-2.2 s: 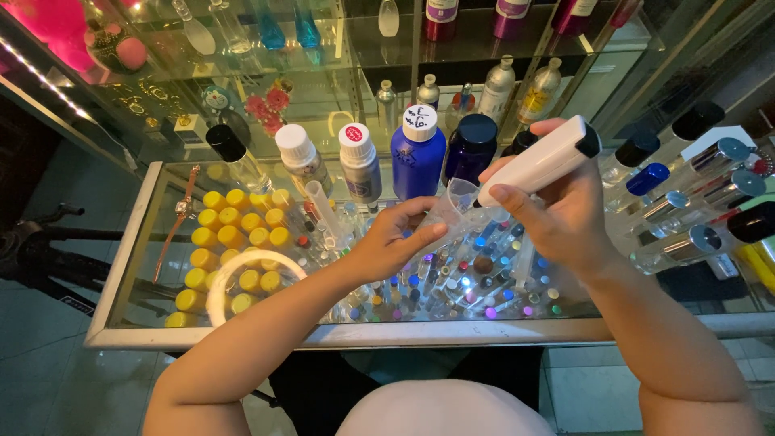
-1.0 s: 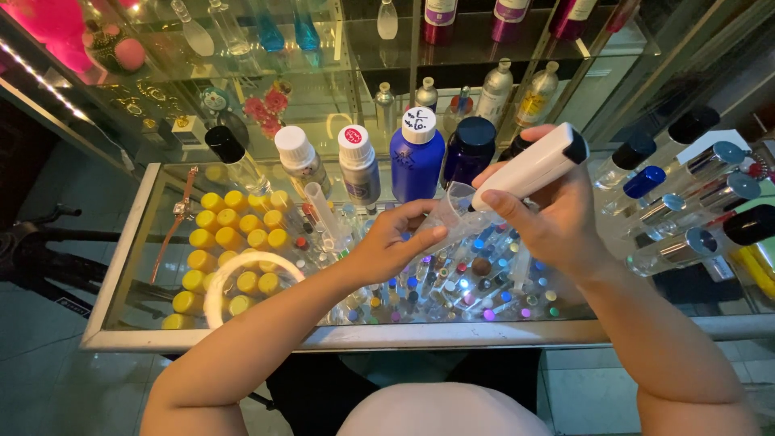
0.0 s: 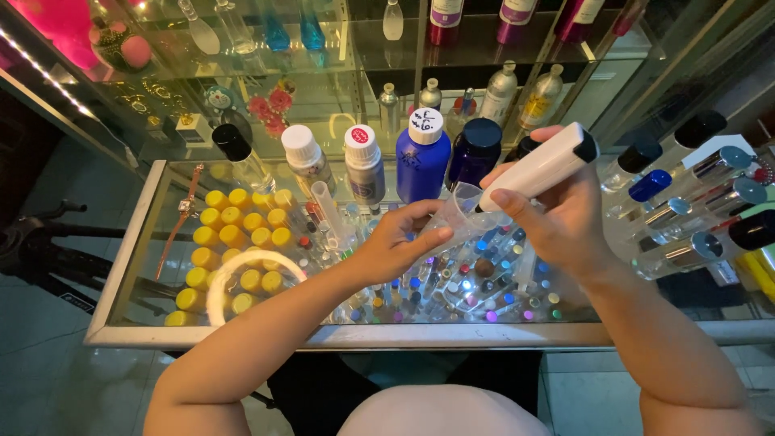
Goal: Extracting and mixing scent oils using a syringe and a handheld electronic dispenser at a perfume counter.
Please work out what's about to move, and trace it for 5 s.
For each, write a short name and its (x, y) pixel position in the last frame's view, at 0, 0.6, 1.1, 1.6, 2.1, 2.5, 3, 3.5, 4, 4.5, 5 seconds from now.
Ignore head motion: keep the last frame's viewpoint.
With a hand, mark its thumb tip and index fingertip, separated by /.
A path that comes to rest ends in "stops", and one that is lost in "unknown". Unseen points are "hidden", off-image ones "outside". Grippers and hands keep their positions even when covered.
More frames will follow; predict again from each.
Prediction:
white handheld electric mixer: (538, 167) (521, 174) (552, 157) (560, 155) (530, 170) (521, 175) (554, 159) (546, 162) (523, 175) (538, 164) (556, 156)
right hand: (498, 194)/(531, 139) (484, 201)/(510, 148) (511, 185)/(546, 129) (519, 183)/(556, 125) (491, 198)/(522, 142) (480, 204)/(516, 149) (505, 185)/(545, 130) (501, 189)/(538, 134) (479, 205)/(517, 149) (494, 192)/(529, 138) (510, 182)/(548, 130)

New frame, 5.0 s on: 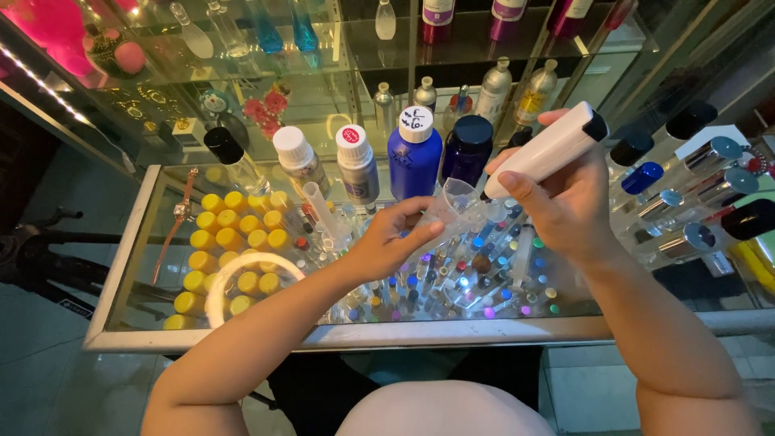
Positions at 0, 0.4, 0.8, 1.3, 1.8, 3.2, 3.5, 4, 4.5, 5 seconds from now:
white handheld electric mixer: (545, 150) (524, 162) (506, 172) (527, 158) (551, 146) (519, 164) (536, 155) (555, 147) (520, 165) (507, 173)
right hand: (500, 177)/(536, 125) (479, 191)/(512, 138) (463, 198)/(495, 145) (484, 184)/(516, 134) (507, 170)/(543, 118) (479, 193)/(513, 141) (493, 181)/(529, 131) (510, 169)/(545, 119) (479, 194)/(514, 141) (465, 198)/(502, 147)

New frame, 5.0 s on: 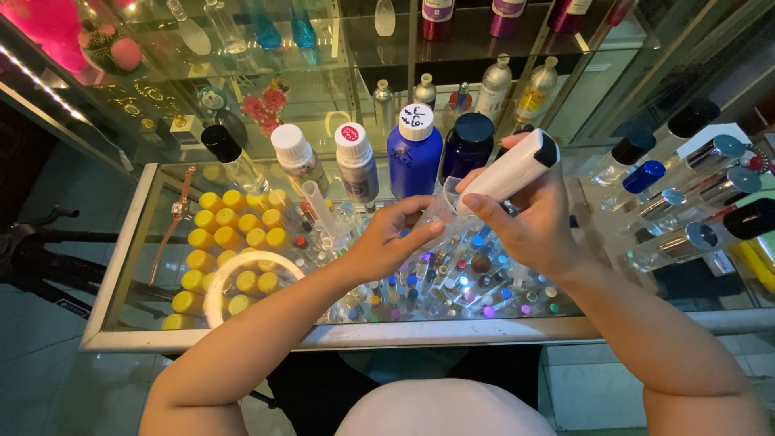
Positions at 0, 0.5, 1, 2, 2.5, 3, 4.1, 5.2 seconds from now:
white handheld electric mixer: (507, 172) (537, 155) (548, 150) (512, 169) (546, 150) (541, 154) (544, 153) (510, 172)
right hand: (465, 197)/(502, 145) (494, 178)/(531, 130) (504, 173)/(539, 123) (470, 197)/(506, 144) (502, 175)/(540, 124) (495, 180)/(532, 129) (498, 177)/(536, 128) (469, 201)/(507, 146)

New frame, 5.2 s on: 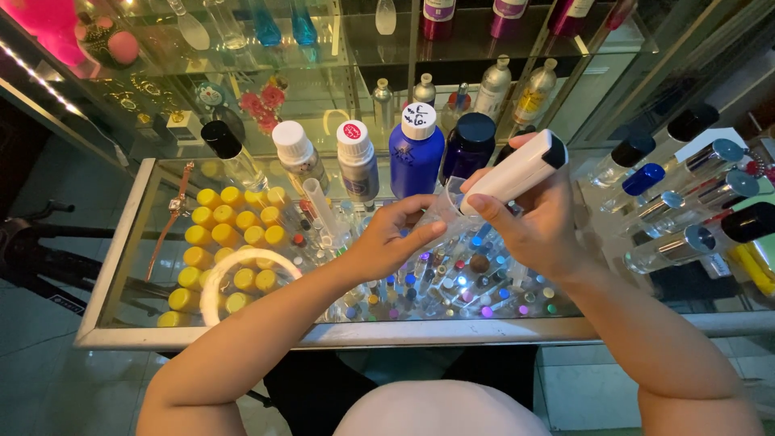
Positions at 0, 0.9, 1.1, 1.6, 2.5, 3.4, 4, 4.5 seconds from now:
white handheld electric mixer: (513, 172) (551, 152) (537, 158) (604, 119) (588, 115) (658, 95) (629, 241) (590, 241)
left hand: (447, 226)/(455, 207) (448, 227)/(454, 206) (448, 225)/(454, 205) (443, 225)/(442, 184) (453, 232)/(434, 193) (448, 230)/(435, 198) (446, 226)/(437, 197) (445, 228)/(437, 192)
right hand: (473, 200)/(510, 146) (506, 174)/(545, 123) (498, 177)/(531, 130) (590, 121)/(607, 90) (585, 104)/(581, 91) (688, 95)/(650, 79) (599, 255)/(656, 242) (566, 247)/(608, 240)

